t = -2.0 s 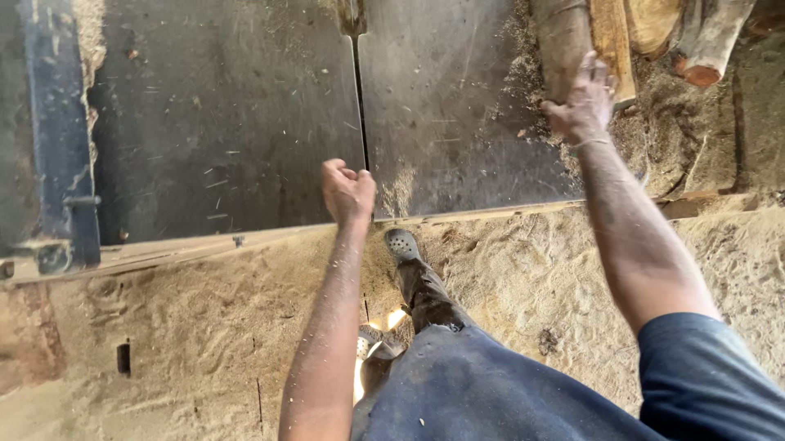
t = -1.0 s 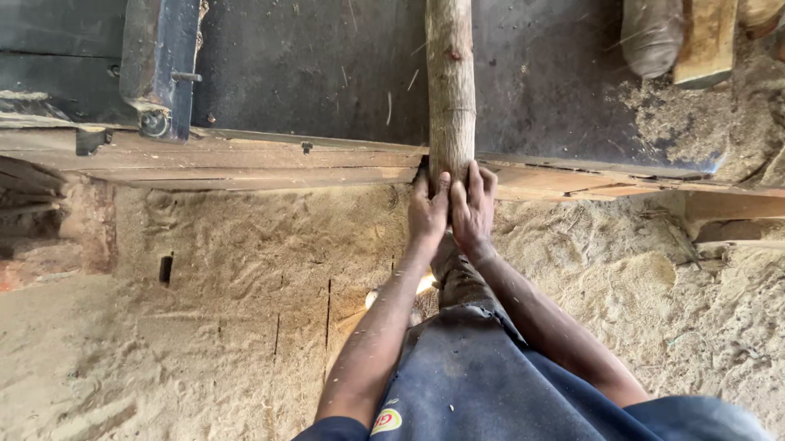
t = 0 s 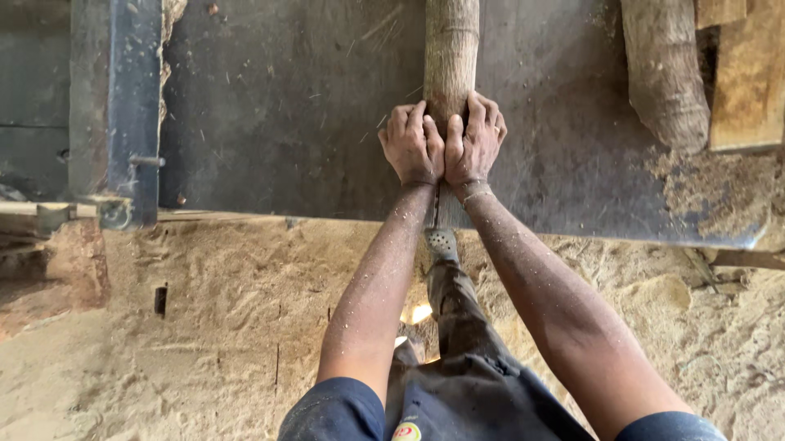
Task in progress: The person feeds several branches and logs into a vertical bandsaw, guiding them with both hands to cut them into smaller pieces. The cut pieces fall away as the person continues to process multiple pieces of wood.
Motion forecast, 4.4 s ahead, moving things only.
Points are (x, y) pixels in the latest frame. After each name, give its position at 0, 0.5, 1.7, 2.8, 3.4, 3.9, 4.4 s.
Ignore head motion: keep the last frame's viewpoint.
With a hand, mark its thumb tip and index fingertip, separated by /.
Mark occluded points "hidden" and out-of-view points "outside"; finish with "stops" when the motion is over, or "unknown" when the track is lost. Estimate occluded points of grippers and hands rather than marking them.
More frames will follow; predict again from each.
straight pale log: (450, 59) (453, 34) hidden hidden hidden hidden hidden
log with a branch stub: (665, 71) (650, 17) (451, 144) (460, 50) outside hidden hidden
ridged log with slanted cut end: (721, 12) (721, 12) (721, 12) (721, 12) (715, 4) (609, 97) (440, 239)
left hand: (428, 118)/(424, 103) (409, 127)/(411, 130) (431, 227)/(413, 209) (425, 86)/(427, 94) (444, 169)/(435, 165) (468, 207)/(445, 175) (437, 301)/(416, 260)
right hand: (455, 119)/(472, 91) (624, 70)/(665, 35) (460, 239)/(476, 213) (462, 97)/(472, 79) (663, 23)/outside (566, 148)/(567, 120) (469, 284)/(449, 283)

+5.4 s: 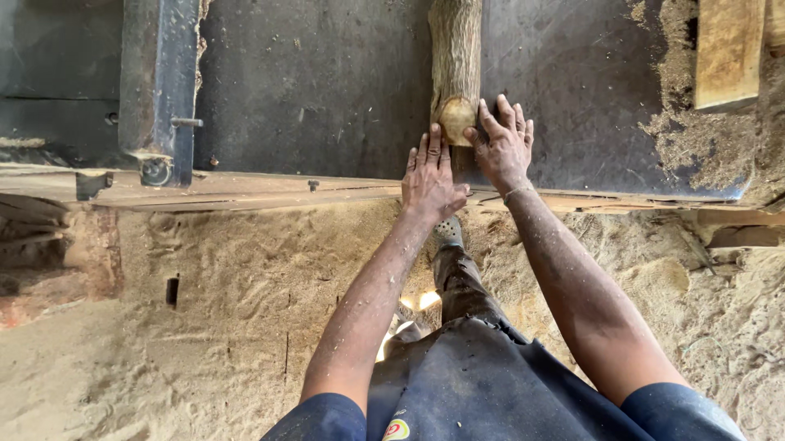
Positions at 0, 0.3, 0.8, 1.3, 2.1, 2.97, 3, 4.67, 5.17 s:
ridged log with slanted cut end: (455, 67) (457, 48) (455, 16) (453, 5) hidden hidden hidden hidden hidden
long log with flat sawn face: (729, 53) (729, 53) (729, 53) (729, 53) (616, 81) (443, 191) (443, 191) (477, 21) outside
left hand: (467, 187)/(439, 130) (472, 159)/(441, 103) (477, 110)/(440, 56) (469, 116)/(447, 76) (482, 203)/(478, 197) (434, 287)/(416, 267) (433, 285)/(413, 265) (428, 101)/(424, 97) (429, 90)/(428, 92)
right hand: (463, 131)/(481, 101) (464, 101)/(482, 71) (462, 51)/(481, 24) (481, 84)/(491, 58) (601, 142)/(625, 124) (441, 294)/(456, 261) (443, 290)/(458, 258) (466, 99)/(468, 92) (658, 32)/outside

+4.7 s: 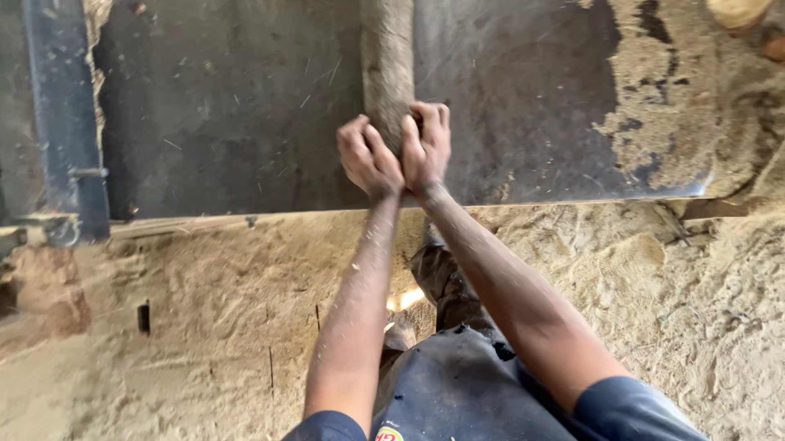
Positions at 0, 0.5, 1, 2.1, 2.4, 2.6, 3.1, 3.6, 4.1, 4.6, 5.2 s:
long log with flat sawn face: (389, 71) outside outside hidden hidden hidden hidden hidden hidden hidden hidden
thick knobby log with yellow end: (738, 13) (738, 13) hidden (409, 189) (402, 165) (403, 157) (399, 161) (398, 153) (399, 145) (401, 132) (400, 112)
left hand: (371, 126)/(367, 120) (373, 111)/(372, 112) (387, 122)/(376, 124) (435, 301)/(425, 282) (425, 272)/(422, 254) (423, 267)/(420, 253) (421, 285)/(410, 262) (422, 261)/(412, 245) (432, 251)/(416, 231) (438, 210)/(396, 190) (413, 159)/(379, 140)
right hand: (411, 119)/(413, 111) (614, 13)/outside unknown

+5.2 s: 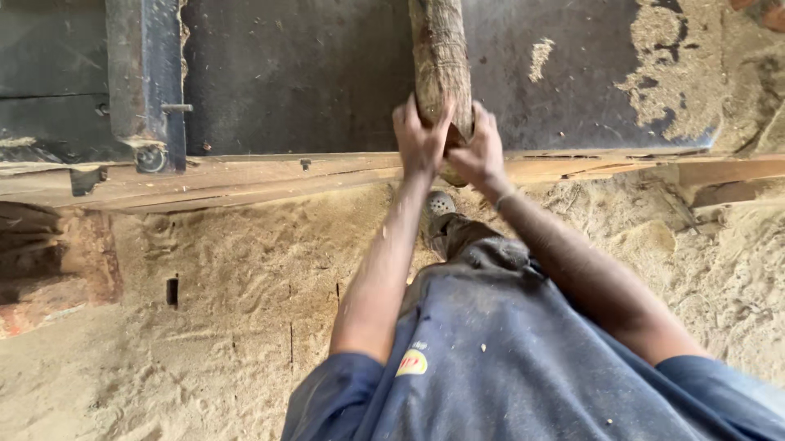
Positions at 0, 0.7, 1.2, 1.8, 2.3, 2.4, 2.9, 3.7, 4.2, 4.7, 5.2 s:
thick knobby log with yellow end: (440, 71) (447, 62) (445, 44) (446, 21) outside outside hidden hidden hidden hidden hidden
curved mossy log: hidden hidden hidden hidden hidden hidden hidden (578, 31) (443, 157) (431, 115) (431, 88)
left hand: (449, 110)/(417, 103) (462, 166)/(445, 139) (451, 137)/(437, 107) (454, 89)/(438, 59) (447, 94)/(433, 67) (444, 99)/(435, 77) (441, 109)/(434, 90) (453, 146)/(438, 129) (451, 273)/(428, 242) (436, 208)/(412, 187) (436, 190)/(420, 170)
right hand: (438, 142)/(479, 100) (441, 126)/(479, 101) (436, 98)/(474, 69) (462, 58)/(476, 29) (463, 16)/outside (459, 1)/(467, 4) (517, 39)/(517, 43) (558, 52)/outside (449, 278)/(464, 234) (450, 203)/(477, 167) (440, 173)/(451, 148)

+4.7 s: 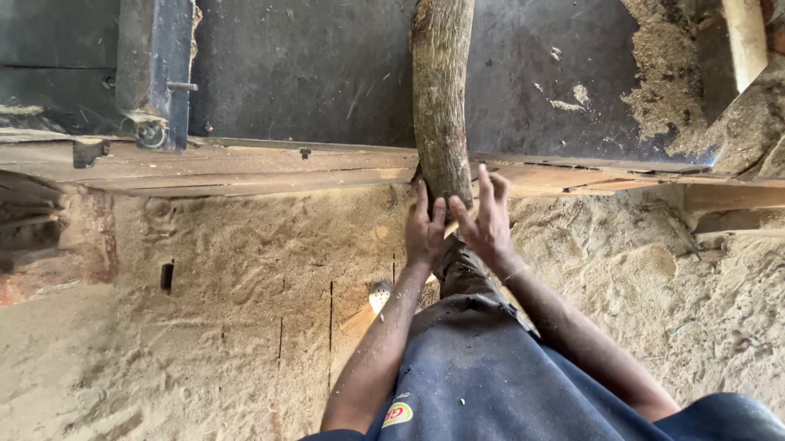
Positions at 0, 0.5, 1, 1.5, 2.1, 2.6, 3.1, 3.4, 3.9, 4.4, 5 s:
curved mossy log: (440, 104) (442, 78) (447, 46) (440, 27) outside hidden hidden hidden hidden hidden hidden
rough knotted log with sawn side: (740, 47) (740, 47) (740, 47) (740, 47) (740, 47) (734, 39) (524, 140) (454, 115) (446, 78) (453, 44) outside
left hand: (440, 199)/(418, 177) (442, 181)/(427, 161) (438, 132)/(427, 125) (424, 83)/(420, 86) (418, 53)/(414, 53) (432, 99)/(433, 102) (481, 217)/(456, 194) (449, 207)/(428, 189) (440, 167)/(434, 165) (447, 113)/(452, 136) (431, 31)/(440, 64)
right hand: (455, 195)/(484, 160) (447, 163)/(459, 139) (452, 115)/(459, 92) (453, 68)/(463, 53) (584, 108)/(601, 81) (682, 113)/(730, 68) (478, 269)/(471, 235) (462, 235)/(457, 210) (459, 150)/(464, 147) (474, 94)/(472, 87) (466, 12)/(463, 8)

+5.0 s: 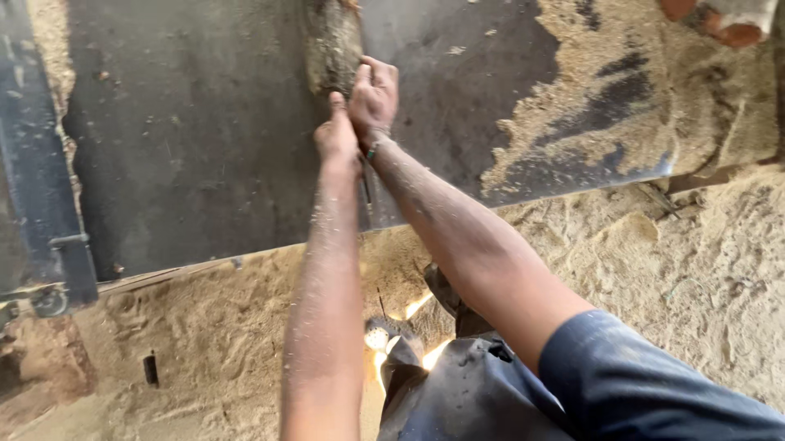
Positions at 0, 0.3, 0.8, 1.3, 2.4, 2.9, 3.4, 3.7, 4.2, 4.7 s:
rough knotted log with sawn side: (334, 47) (362, 4) (362, 4) (362, 4) hidden hidden hidden hidden hidden hidden
thin branch with splintered end: hidden hidden hidden (536, 33) (371, 272) (368, 232) (361, 179) (364, 138) (347, 89) (334, 58)
left hand: (334, 94)/(356, 119) (360, 123)/(369, 124) (383, 168)/(373, 155) (409, 178)/(402, 170) (403, 338)/(409, 314) (409, 300)/(412, 286) (394, 214)/(413, 215) (379, 152)/(404, 155) (347, 88)/(375, 92) (306, 141)/(322, 156)
right hand: (366, 67)/(362, 60) (467, 53)/(470, 39) outside (554, 104)/(569, 94) (423, 387)/(433, 353) (408, 353)/(422, 330) (393, 263)/(406, 251) (376, 194)/(393, 187) (341, 125)/(364, 126) (318, 86)/(358, 82)

